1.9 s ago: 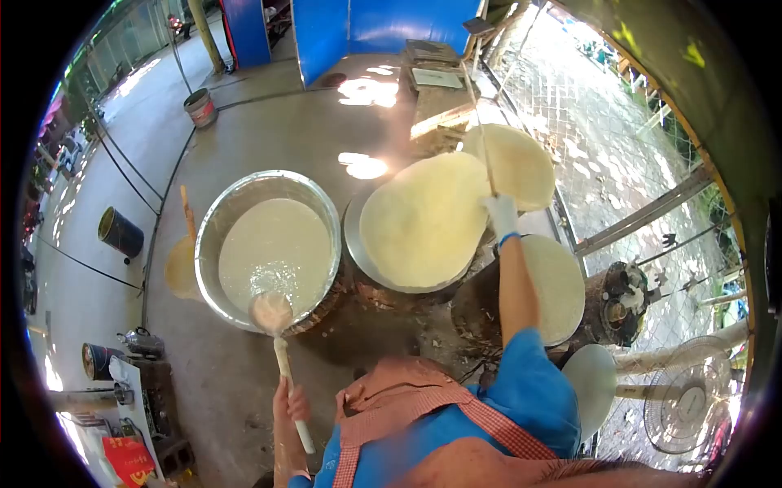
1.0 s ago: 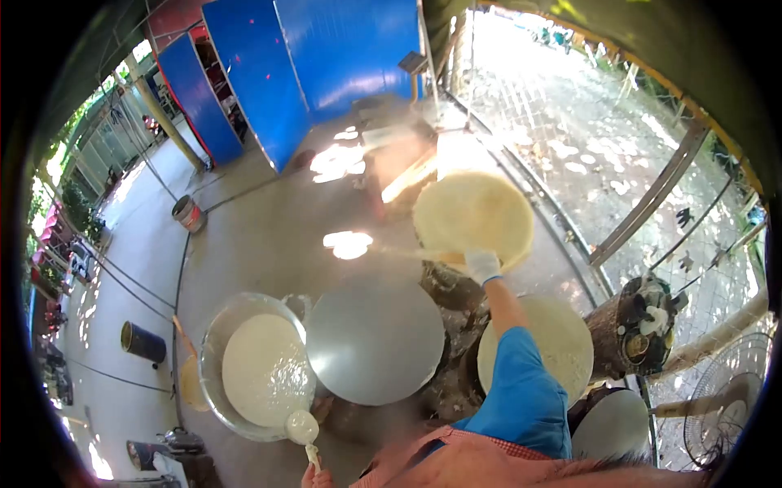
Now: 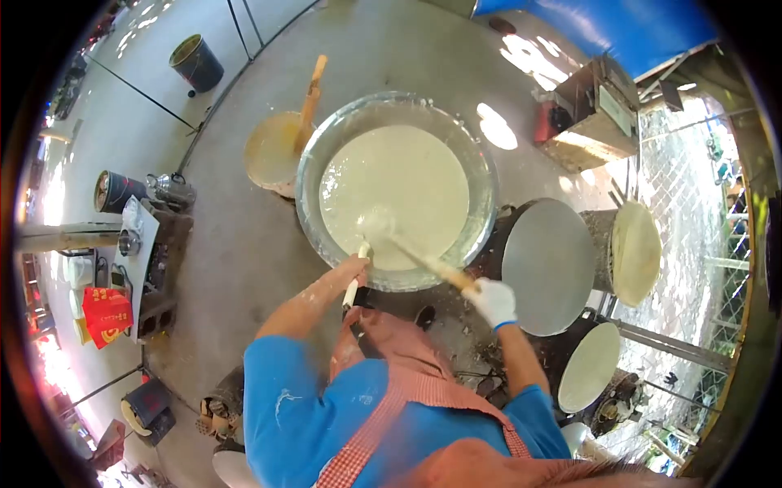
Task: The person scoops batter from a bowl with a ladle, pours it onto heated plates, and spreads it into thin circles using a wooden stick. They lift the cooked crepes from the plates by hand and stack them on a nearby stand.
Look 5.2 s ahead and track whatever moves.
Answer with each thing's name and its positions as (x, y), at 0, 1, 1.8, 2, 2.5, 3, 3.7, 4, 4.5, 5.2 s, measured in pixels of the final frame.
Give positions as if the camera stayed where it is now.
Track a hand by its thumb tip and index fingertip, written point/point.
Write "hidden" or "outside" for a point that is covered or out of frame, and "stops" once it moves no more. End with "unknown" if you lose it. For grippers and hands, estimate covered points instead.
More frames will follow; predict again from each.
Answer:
metal ladle with pale handle: (365, 250) (453, 265) (559, 468) (563, 468) (594, 463) (563, 429) (559, 433) (559, 438) (532, 424) (521, 420)
long flat wooden stick: (434, 265) (484, 315) outside outside (540, 487) (559, 465) (559, 471) (558, 474) (553, 464) (556, 464)
left hand: (369, 257)/(371, 255) (417, 279)/(390, 301) (553, 465)/(552, 463) (553, 470)/(559, 465) (581, 458)/(594, 459) (552, 424)/(564, 426) (545, 431)/(560, 432) (544, 439)/(558, 435) (515, 435)/(527, 422) (505, 434)/(516, 418)
right hand: (465, 293)/(478, 291) (487, 377)/(491, 366) outside outside outside (538, 470)/(539, 468) (533, 486)/(534, 481) outside/(537, 483) (531, 486)/(531, 481) outside/(537, 484)

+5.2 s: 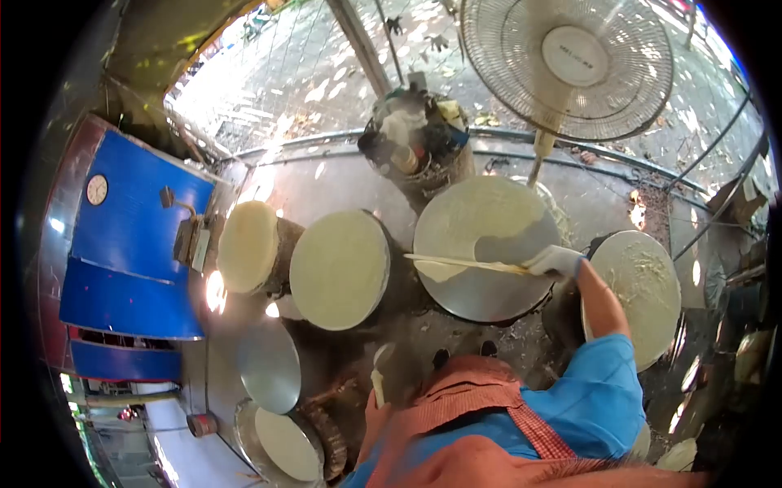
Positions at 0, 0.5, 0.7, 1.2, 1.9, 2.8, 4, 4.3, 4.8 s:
metal ladle with pale handle: (378, 379) (363, 387) (362, 383) (329, 404) (340, 398) (389, 389) (390, 327) (435, 295) (383, 357)
long flat wooden stick: (473, 264) (496, 297) (548, 331) (491, 343) (511, 317) (544, 223) (530, 290) (522, 296) (425, 326)
left hand: (387, 404)/(375, 386) (372, 413)/(363, 394) (364, 407)/(359, 388) (323, 425)/(333, 410) (337, 417)/(347, 405) (383, 408)/(386, 406) (388, 340)/(394, 340) (444, 303)/(436, 308) (380, 363)/(391, 360)
right hand: (535, 272)/(529, 271) (567, 311)/(573, 310) (575, 398)/(576, 388) (480, 387)/(491, 382) (510, 360)/(516, 353) (553, 262)/(555, 260) (541, 324)/(548, 314) (530, 354)/(539, 342) (463, 385)/(470, 374)

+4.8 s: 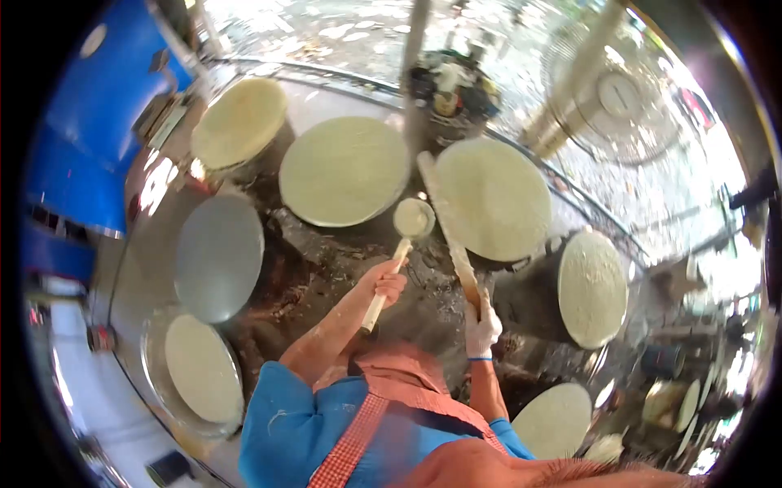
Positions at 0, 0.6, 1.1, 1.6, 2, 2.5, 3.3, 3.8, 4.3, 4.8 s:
metal ladle with pale handle: (401, 254) (217, 402) (224, 406) (99, 436) (121, 417) (173, 382) (186, 250) (183, 318) (186, 341) (189, 342)
long flat wooden stick: (450, 234) (238, 300) (205, 388) (126, 385) (157, 384) (221, 370) (216, 217) (211, 244) (210, 259) (208, 260)
left hand: (396, 259)/(407, 259) (232, 419)/(226, 406) (232, 410)/(232, 411) (104, 441)/(106, 440) (126, 425)/(130, 429) (173, 383)/(175, 389) (193, 275)/(182, 253) (195, 346)/(181, 329) (201, 372)/(187, 354) (208, 373)/(191, 358)
right hand: (471, 304)/(484, 290) (301, 318)/(305, 312) (213, 383)/(219, 368) (156, 398)/(152, 387) (182, 389)/(192, 384) (250, 377)/(267, 371) (251, 271)/(253, 263) (232, 263)/(236, 253) (229, 279)/(231, 271) (234, 259)/(234, 260)

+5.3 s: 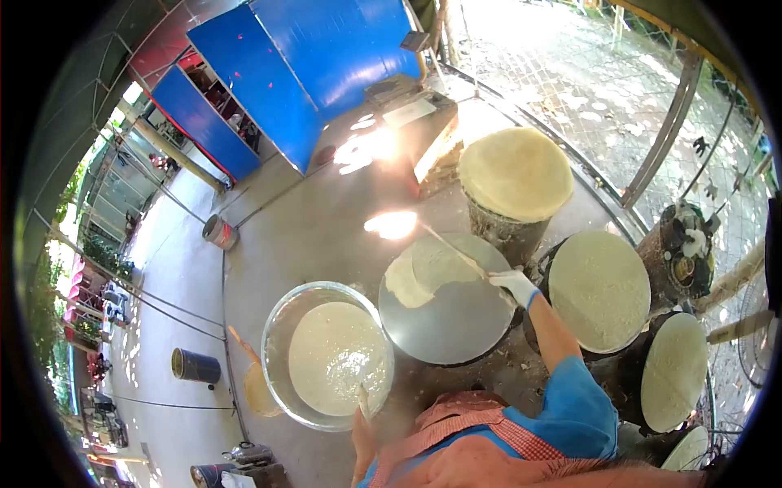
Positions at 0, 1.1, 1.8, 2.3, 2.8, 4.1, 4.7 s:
metal ladle with pale handle: (363, 396) (360, 426) (346, 440) (319, 459) (335, 458) (367, 439) (347, 441)
long flat wooden stick: (456, 250) (445, 326) (520, 355) (458, 375) (437, 380) (447, 314) (470, 338)
left hand: (374, 424)/(360, 407) (378, 455)/(363, 440) (353, 461)/(344, 443) (322, 482)/(326, 465) (337, 473)/(343, 469) (367, 459)/(365, 468) (350, 454)/(355, 442)
right hand: (492, 284)/(488, 282) (507, 315)/(497, 316) (557, 416)/(553, 405) (464, 420)/(472, 412) (459, 402)/(465, 395) (475, 349)/(477, 339) (484, 374)/(485, 364)

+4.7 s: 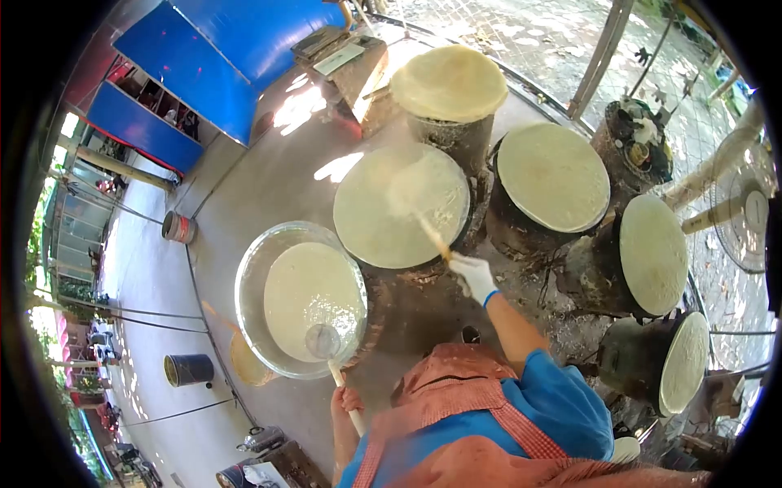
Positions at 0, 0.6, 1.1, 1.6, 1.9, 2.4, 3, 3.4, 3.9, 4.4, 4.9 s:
metal ladle with pale handle: (335, 372) (339, 303) (372, 260) (378, 317) (462, 325) (601, 343) (633, 333) (646, 349) (645, 401) (635, 349) (636, 320)
long flat wooden stick: (430, 231) (430, 213) (440, 256) (441, 297) (524, 286) (671, 348) (691, 326) hidden hidden (720, 400) (679, 307)
thin round crepe: (683, 362) (683, 362) (683, 362) (683, 362) (683, 362) (683, 362) (683, 362) (711, 406) outside (691, 426) (687, 361)
left hand: (341, 386)/(342, 372) (342, 317)/(342, 320) (378, 261)/(373, 276) (375, 328)/(384, 321) (450, 348)/(467, 335) (591, 341)/(601, 353) (628, 330)/(630, 339) (641, 347)/(642, 351) (641, 399)/(642, 404) (630, 349)/(631, 355) (630, 321)/(633, 326)
right hand: (453, 263)/(452, 256) (472, 229)/(470, 218) (467, 287)/(473, 274) (470, 337)/(479, 318) (539, 354)/(554, 333) (640, 395)/(641, 402) (686, 368)/(686, 368) (721, 436)/(720, 436) unknown

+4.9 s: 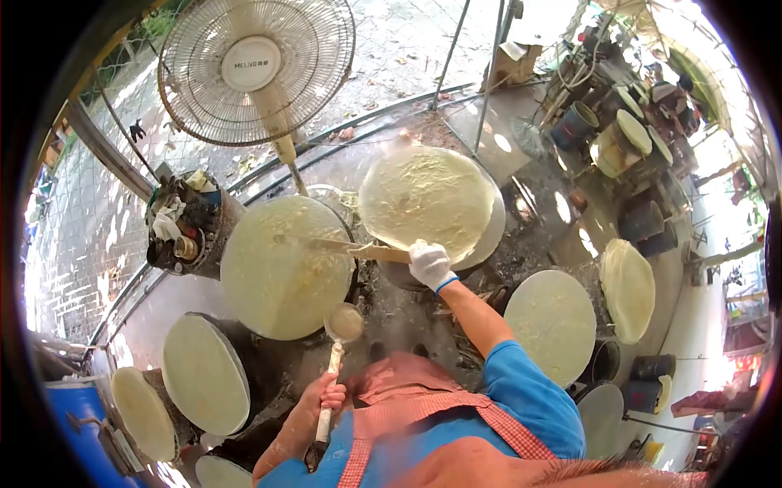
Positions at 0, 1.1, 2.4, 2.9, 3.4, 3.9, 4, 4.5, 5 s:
metal ladle with pale handle: (336, 357) (355, 337) (383, 243) (331, 324) (342, 475) outside outside outside outside
long flat wooden stick: (346, 249) (500, 161) (435, 257) (457, 276) (315, 352) (248, 450) (232, 452) (183, 427) (71, 353)
thin round crepe: (205, 373) (205, 373) (205, 373) (205, 373) (205, 373) (205, 373) (205, 373) (200, 374) (123, 276)
left hand: (333, 372)/(342, 365) (353, 351)/(362, 343) (382, 245)/(383, 256) (319, 342)/(332, 325) (349, 480)/(349, 470) outside outside outside outside
right hand: (414, 256)/(416, 253) (496, 207)/(501, 200) (471, 316)/(466, 308) (478, 309)/(479, 298) (355, 361)/(348, 342) (289, 449)/(281, 435) (271, 453)/(259, 438) (197, 405)/(197, 400) (81, 306)/(80, 298)

